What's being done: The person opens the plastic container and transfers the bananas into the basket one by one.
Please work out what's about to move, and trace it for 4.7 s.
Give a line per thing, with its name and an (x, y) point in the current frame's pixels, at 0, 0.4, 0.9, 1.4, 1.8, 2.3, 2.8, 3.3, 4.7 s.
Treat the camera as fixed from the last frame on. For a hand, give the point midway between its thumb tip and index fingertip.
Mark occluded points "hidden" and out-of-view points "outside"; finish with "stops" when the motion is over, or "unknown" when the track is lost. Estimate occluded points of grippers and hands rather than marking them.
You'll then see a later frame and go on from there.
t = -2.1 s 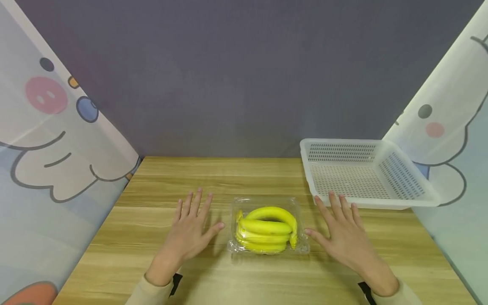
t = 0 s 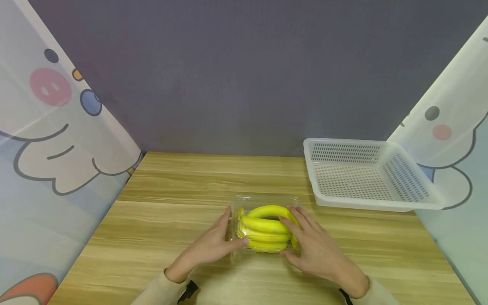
right hand: (283, 240) (282, 239) (281, 235) (279, 233) (281, 232) (281, 229) (281, 229) (280, 225) (284, 204)

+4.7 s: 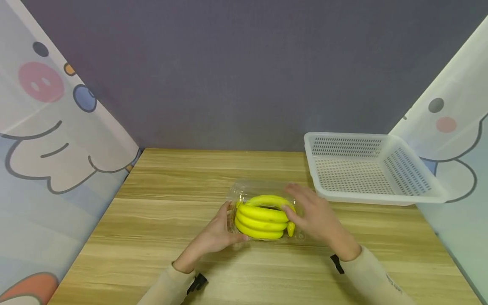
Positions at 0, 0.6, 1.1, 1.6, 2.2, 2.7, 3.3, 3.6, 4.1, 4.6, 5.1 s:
clear plastic clamshell container: (267, 213) (266, 211) (266, 208) (267, 205) (268, 202) stops
right hand: (284, 201) (292, 189) (296, 179) (299, 170) (300, 159) (298, 152) (296, 148) (297, 148) (299, 144) (303, 146) (299, 153)

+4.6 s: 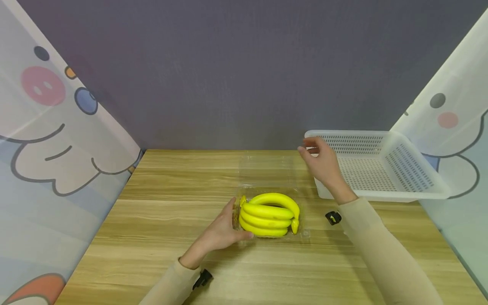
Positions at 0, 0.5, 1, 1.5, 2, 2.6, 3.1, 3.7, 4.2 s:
right hand: (303, 144) (300, 151) (297, 160) (292, 169) (288, 179) (279, 191) (273, 200) (268, 211) (266, 218)

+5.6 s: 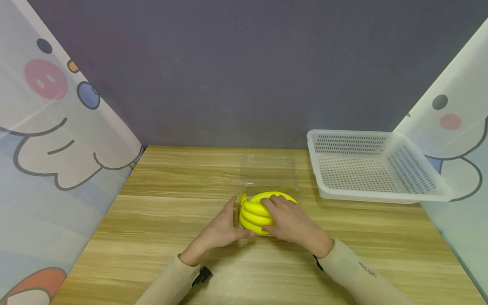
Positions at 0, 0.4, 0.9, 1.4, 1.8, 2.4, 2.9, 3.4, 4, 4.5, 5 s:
bunch of three yellow bananas: (265, 218) (265, 218) (266, 216) (266, 214) (266, 213) (266, 212) (268, 210) (267, 208) (271, 201) (274, 196) (279, 190)
right hand: (261, 221) (262, 222) (263, 219) (263, 214) (263, 213) (263, 212) (265, 209) (265, 207) (270, 200) (276, 195) (283, 189)

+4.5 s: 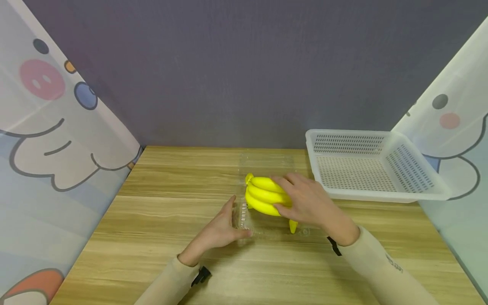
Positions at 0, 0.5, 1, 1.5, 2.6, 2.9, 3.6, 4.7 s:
bunch of three yellow bananas: (273, 196) (278, 189) (285, 182) (292, 177) (305, 168) (310, 166) (321, 161) (339, 156)
right hand: (274, 195) (282, 189) (292, 181) (300, 176) (315, 165) (320, 162) (331, 158) (347, 151)

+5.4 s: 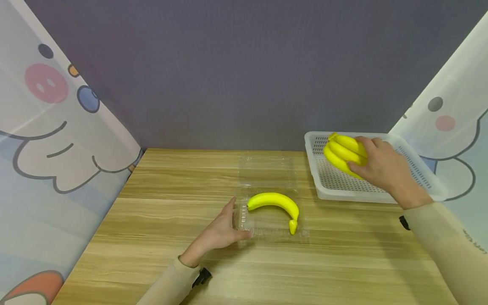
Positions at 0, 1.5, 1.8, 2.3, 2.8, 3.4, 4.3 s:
bunch of three yellow bananas: (349, 156) (371, 161) (374, 164) (376, 169) (378, 173) (379, 176) (380, 177)
right hand: (357, 152) (382, 157) (385, 160) (389, 165) (391, 169) (392, 174) (393, 168)

